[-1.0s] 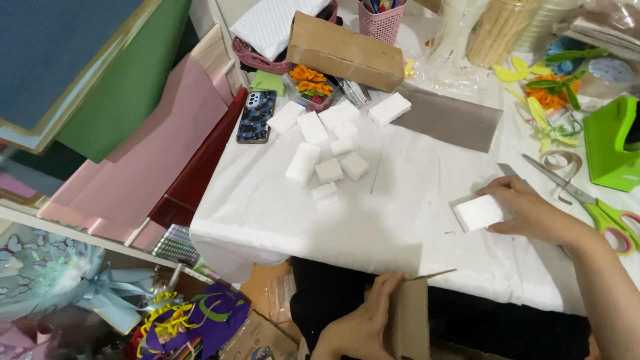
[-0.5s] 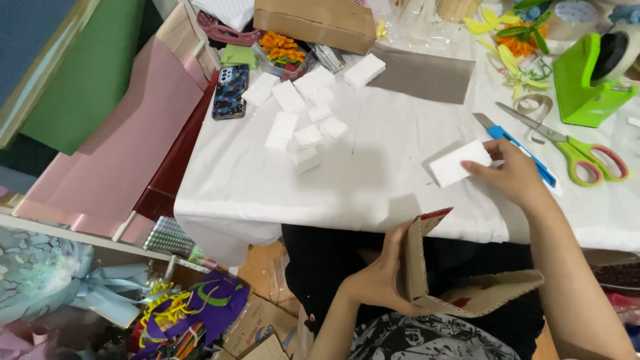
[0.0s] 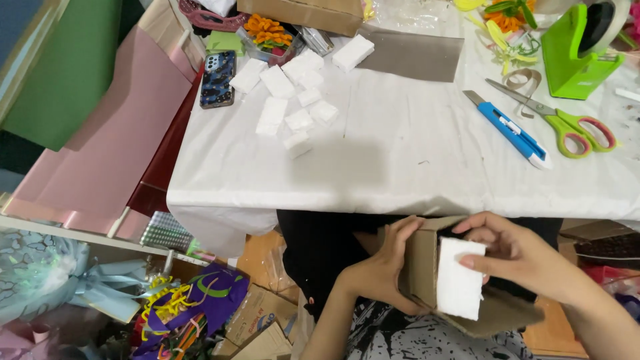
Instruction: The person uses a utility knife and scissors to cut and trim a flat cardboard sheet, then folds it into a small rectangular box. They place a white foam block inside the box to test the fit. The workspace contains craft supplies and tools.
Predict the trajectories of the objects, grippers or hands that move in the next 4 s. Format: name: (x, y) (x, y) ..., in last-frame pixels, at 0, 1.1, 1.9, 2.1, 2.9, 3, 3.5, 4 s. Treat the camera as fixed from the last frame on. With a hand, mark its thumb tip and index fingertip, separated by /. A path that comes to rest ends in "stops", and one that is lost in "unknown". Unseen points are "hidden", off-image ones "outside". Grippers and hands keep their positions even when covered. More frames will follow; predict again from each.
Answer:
white foam block: (460, 277) (436, 278) (437, 280) (432, 265) (412, 239) (396, 229) (415, 245) (449, 243)
folded brown cardboard sheet: (428, 278) (435, 307) (442, 308) (418, 280) (419, 269) (413, 261) (416, 252) (437, 240)
left hand: (425, 315)/(421, 218) (432, 324)/(424, 233) (441, 324)/(419, 228) (442, 308)/(414, 214) (425, 281)/(393, 198) (416, 271)/(386, 197) (427, 286)/(411, 219) (463, 279)/(417, 191)
right hand: (466, 259)/(456, 236) (442, 263)/(458, 241) (442, 262)/(458, 241) (449, 247)/(450, 232) (487, 234)/(444, 227) (495, 252)/(453, 225) (440, 242)/(440, 207) (482, 247)/(456, 211)

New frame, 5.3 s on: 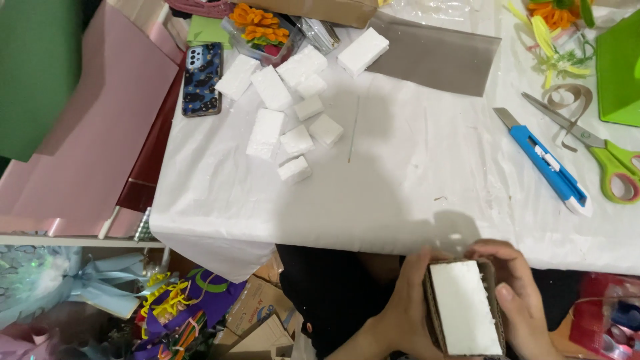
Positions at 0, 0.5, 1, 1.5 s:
white foam block: (464, 307) (412, 279) (433, 300) (429, 309)
folded brown cardboard sheet: (455, 308) (421, 293) (433, 319) (430, 320)
left hand: (471, 354)/(424, 251) (422, 330)/(366, 221) outside/(386, 239) outside/(385, 266)
right hand: (499, 282)/(478, 253) (430, 146)/(431, 157) (451, 291)/(458, 307) (449, 302)/(454, 313)

